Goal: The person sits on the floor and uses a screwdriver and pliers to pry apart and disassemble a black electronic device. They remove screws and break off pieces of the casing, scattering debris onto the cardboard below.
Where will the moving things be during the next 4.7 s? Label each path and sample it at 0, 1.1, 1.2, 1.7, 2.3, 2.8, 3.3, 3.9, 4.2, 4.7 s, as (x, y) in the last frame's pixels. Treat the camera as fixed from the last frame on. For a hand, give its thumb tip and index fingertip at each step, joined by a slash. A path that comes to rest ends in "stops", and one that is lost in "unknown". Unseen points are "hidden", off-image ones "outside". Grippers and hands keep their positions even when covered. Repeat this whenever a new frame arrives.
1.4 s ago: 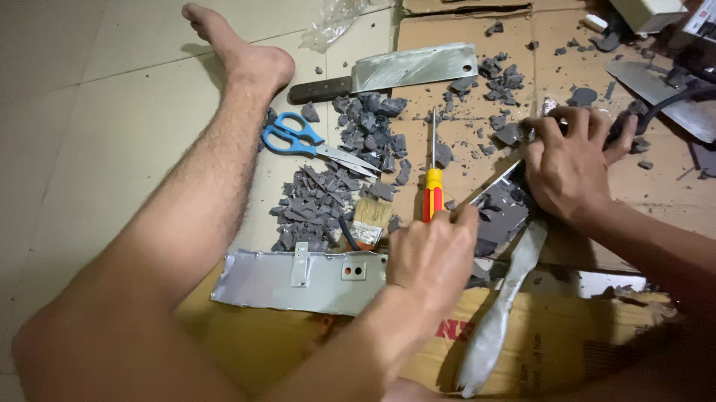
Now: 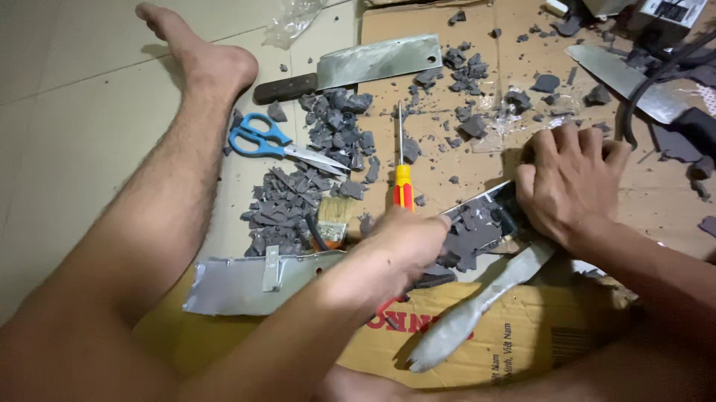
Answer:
black electronic device with gray potting: (509, 208) (504, 201) (506, 197) (490, 212) (516, 197) (500, 199) (496, 205) stops
small screwdriver with orange-yellow handle: hidden (441, 226) (445, 234) hidden hidden hidden hidden (385, 226) (379, 253) (388, 248)
left hand: (446, 217)/(433, 237) (433, 223)/(431, 255) (434, 237)/(421, 262) (423, 259)/(411, 278) (416, 229)/(410, 245) (369, 200)/(377, 207) (382, 215)/(374, 231) (385, 226)/(383, 232) (377, 259)/(383, 265) (393, 231)/(387, 238)
right hand: (524, 167)/(543, 157) (487, 184)/(500, 143) (458, 218)/(462, 166) (469, 207)/(457, 189) (517, 151)/(532, 156) (507, 152)/(531, 149) (494, 165)/(513, 163) (503, 163)/(515, 162) stops

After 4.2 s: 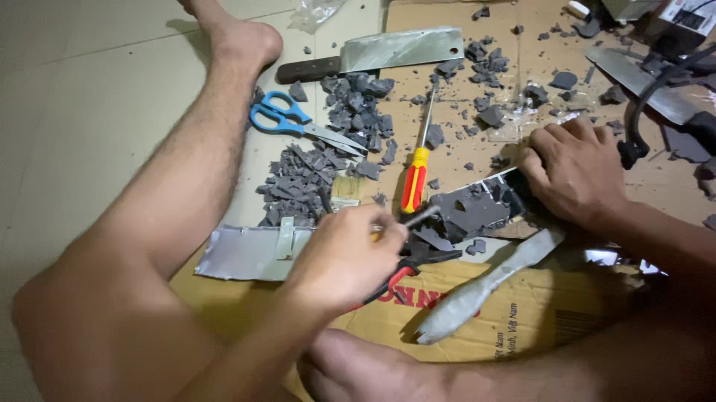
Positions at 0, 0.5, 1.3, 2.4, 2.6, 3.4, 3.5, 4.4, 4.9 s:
small screwdriver with orange-yellow handle: (401, 226) (408, 223) (419, 218) hidden hidden hidden hidden hidden hidden
left hand: (399, 229)/(403, 239) (415, 206)/(407, 215) (431, 224)/(439, 242) (416, 220)/(405, 228) (416, 231)/(408, 235) (424, 205)/(417, 210) (412, 199)/(416, 203) (395, 177)/(402, 191) (435, 182)/(416, 189)
right hand: (523, 155)/(537, 157) (519, 155)/(533, 156) (523, 155)/(536, 160) (438, 203)/(459, 187) (441, 196)/(457, 184) (524, 139)/(537, 126) (520, 146)/(531, 141) (524, 151)/(535, 158) (522, 152)/(533, 162)

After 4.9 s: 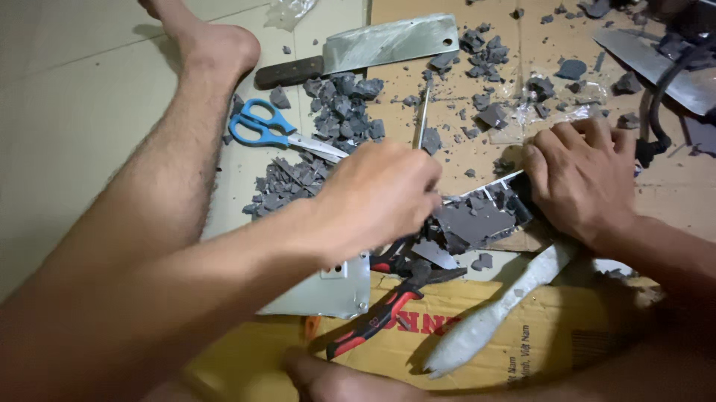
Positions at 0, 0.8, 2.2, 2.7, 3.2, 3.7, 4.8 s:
black electronic device with gray potting: (518, 202) (518, 203) (518, 206) (523, 202) (522, 200) (528, 219) (529, 226)
small screwdriver with orange-yellow handle: hidden (401, 239) hidden hidden hidden (436, 223) hidden
left hand: (438, 199)/(416, 207) (394, 245)/(389, 252) (429, 252)/(424, 261) (449, 199)/(440, 198) (452, 216)/(454, 219) (434, 247)/(420, 246) (411, 260)/(410, 256)
right hand: (528, 153)/(540, 160) (448, 197)/(465, 192) (463, 244)/(483, 180) (457, 248)/(479, 183) (463, 251)/(487, 192) (459, 261)/(489, 198) (468, 253)/(517, 201)

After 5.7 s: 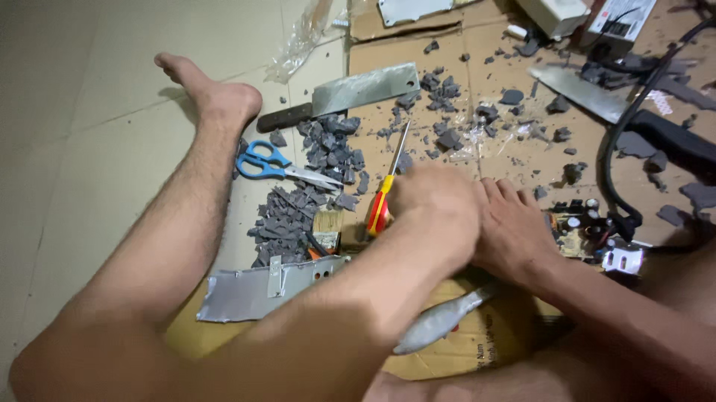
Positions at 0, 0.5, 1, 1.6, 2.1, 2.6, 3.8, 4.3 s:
black electronic device with gray potting: (509, 227) (503, 224) (499, 225) (494, 226) (498, 229) (477, 235) (447, 221) (449, 225)
small screwdriver with orange-yellow handle: hidden (390, 212) (401, 223) (413, 234) (410, 224) (397, 231) hidden (383, 196)
left hand: (469, 203)/(451, 218) (388, 220)/(384, 229) (423, 225)/(412, 221) (445, 261)/(439, 256) (439, 215)/(432, 217) (404, 216)/(425, 235) (422, 198)/(439, 217) (379, 192)/(386, 211)
right hand: (447, 255)/(475, 213) (443, 260)/(473, 208) (446, 259)/(471, 204) (454, 240)/(471, 205) (456, 259)/(474, 206) (428, 262)/(471, 214) (448, 220)/(462, 216) (416, 237)/(456, 215)

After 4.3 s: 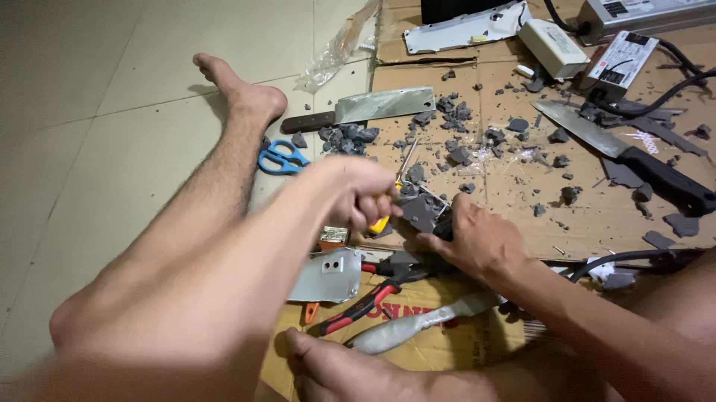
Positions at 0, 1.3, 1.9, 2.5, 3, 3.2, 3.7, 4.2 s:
black electronic device with gray potting: (453, 232) (486, 235) (487, 243) (490, 245) (496, 234) (488, 241) stops
small screwdriver with orange-yellow handle: (396, 197) (405, 224) (417, 243) hidden hidden hidden hidden (428, 248)
left hand: (393, 193)/(397, 210) (395, 229)/(400, 242) (392, 249)/(395, 261) (423, 253)/(432, 244) (467, 265)/(456, 262) (438, 281)/(437, 296) (436, 268)/(442, 279) (422, 254)/(436, 279)
right hand: (421, 240)/(460, 224) (479, 263)/(460, 214) (480, 202)/(498, 219) (476, 205)/(489, 215) (476, 208)/(485, 218) (478, 200)/(492, 218) (479, 201)/(490, 218) (478, 201)/(486, 210)

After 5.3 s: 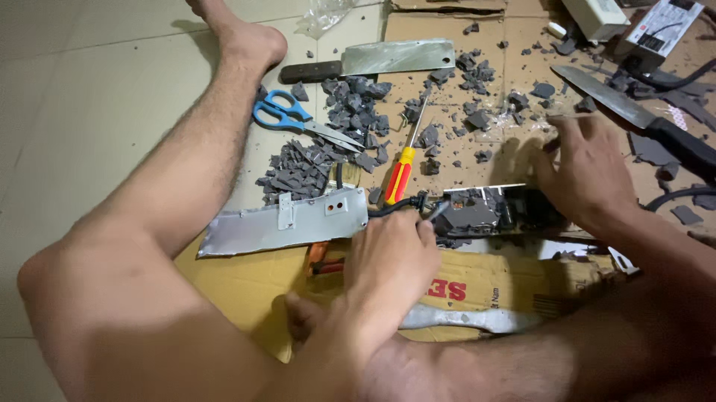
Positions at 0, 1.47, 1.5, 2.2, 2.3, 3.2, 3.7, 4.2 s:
black electronic device with gray potting: (517, 209) (513, 204) (512, 205) (517, 206) (518, 206) (519, 207) (535, 205) (560, 205)
small screwdriver with orange-yellow handle: (432, 217) (439, 205) (436, 212) (427, 191) (431, 191) (456, 188) hidden hidden
left hand: (426, 223)/(425, 247) (441, 239)/(440, 238) (438, 248)/(434, 237) (408, 193)/(417, 192) (403, 195)/(414, 197) (415, 183)/(431, 201) (480, 176)/(486, 162) (533, 168)/(528, 176)
right hand: (533, 150)/(549, 118) (495, 174)/(503, 182) (496, 173)/(503, 181) (495, 177)/(499, 174) (495, 174)/(500, 177) (501, 193)/(499, 180) (510, 191)/(518, 181) (525, 201)/(530, 195)

